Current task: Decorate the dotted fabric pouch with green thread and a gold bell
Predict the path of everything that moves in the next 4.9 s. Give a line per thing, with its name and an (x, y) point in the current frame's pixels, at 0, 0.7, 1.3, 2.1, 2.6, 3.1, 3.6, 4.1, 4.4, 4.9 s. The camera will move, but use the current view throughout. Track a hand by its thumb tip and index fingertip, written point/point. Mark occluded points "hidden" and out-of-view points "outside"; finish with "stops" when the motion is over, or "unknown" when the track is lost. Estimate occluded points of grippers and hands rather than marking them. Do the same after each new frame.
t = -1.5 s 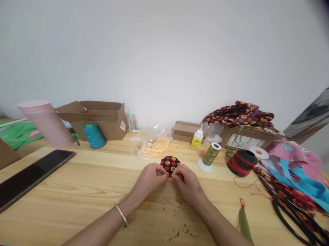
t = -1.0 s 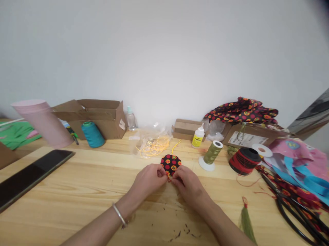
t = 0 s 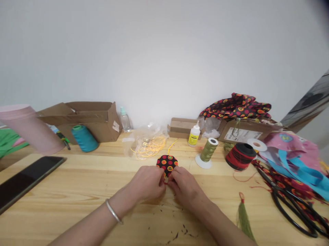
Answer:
left hand: (160, 182)/(160, 185) (161, 175)/(160, 180) (163, 179)/(171, 180) (168, 178)/(170, 180) (167, 179)/(170, 180) (166, 179)/(170, 177) (165, 177)/(169, 177) (168, 180)/(170, 181) (168, 180)/(171, 179) (167, 180)/(168, 181)
right hand: (171, 180)/(169, 185) (171, 182)/(169, 187) (171, 181)/(169, 185) (173, 185)/(172, 189) (174, 187)/(171, 190) (173, 188)/(173, 191) (180, 187)/(177, 190) (177, 188)/(175, 192) (176, 189)/(175, 192) (167, 189)/(165, 193)

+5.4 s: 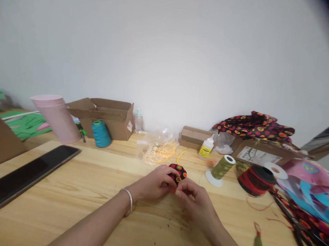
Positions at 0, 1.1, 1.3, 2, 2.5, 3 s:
black dotted fabric pouch: (178, 174) (176, 178) (175, 180) (179, 179) (177, 177) (182, 170)
left hand: (175, 189)/(179, 192) (180, 192)/(183, 188) (180, 183)/(184, 174) (179, 181)/(177, 185) (177, 176)/(174, 179) (179, 175)/(183, 178)
right hand: (178, 191)/(179, 197) (183, 176)/(182, 181) (181, 178)/(180, 182) (174, 184)/(171, 191) (174, 180)/(171, 188) (179, 179)/(176, 188)

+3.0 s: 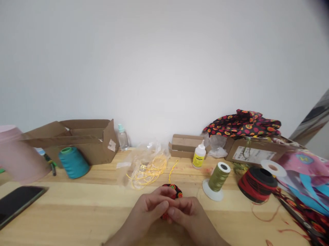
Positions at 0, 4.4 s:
black dotted fabric pouch: (172, 195) (165, 202)
left hand: (169, 202)/(175, 205) (158, 177)/(161, 183)

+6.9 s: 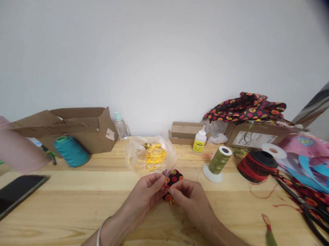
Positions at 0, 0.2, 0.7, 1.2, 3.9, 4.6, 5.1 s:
black dotted fabric pouch: (173, 183) (173, 183) (174, 183) (174, 183) (168, 183) (170, 187) (171, 190)
left hand: (166, 177)/(168, 183) (167, 176)/(168, 182) (167, 178)/(168, 184) (169, 180)/(168, 184) (157, 135)/(156, 131) unknown
right hand: (170, 189)/(169, 196) (171, 189)/(169, 196) (169, 189)/(167, 196) (170, 187)/(169, 195) (161, 215)/(160, 216) unknown

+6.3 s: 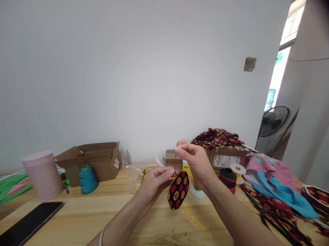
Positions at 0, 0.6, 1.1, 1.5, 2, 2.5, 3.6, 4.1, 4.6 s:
black dotted fabric pouch: (178, 190) (160, 206) (160, 202) (168, 215) (168, 219) (167, 217) stops
left hand: (174, 169)/(181, 173) (167, 182)/(170, 186) (169, 198)/(172, 193) (175, 199)/(179, 199) (169, 199)/(169, 205) (168, 198)/(169, 202) (52, 206)/(43, 205) (148, 177)/(150, 178) (144, 171)/(142, 176)
right hand: (176, 150)/(178, 155) (172, 166)/(170, 169) (169, 194)/(169, 197) (171, 201)/(169, 207) (168, 207)/(166, 207) (167, 205)/(167, 207) (164, 209)/(165, 213) (164, 210)/(165, 215) (164, 212)/(165, 217)

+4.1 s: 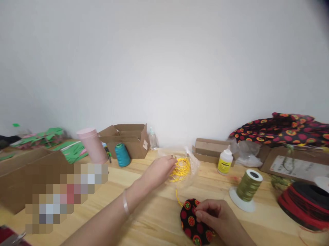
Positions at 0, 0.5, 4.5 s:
left hand: (175, 166)/(177, 168) (170, 159)/(168, 163) (184, 178)/(185, 178)

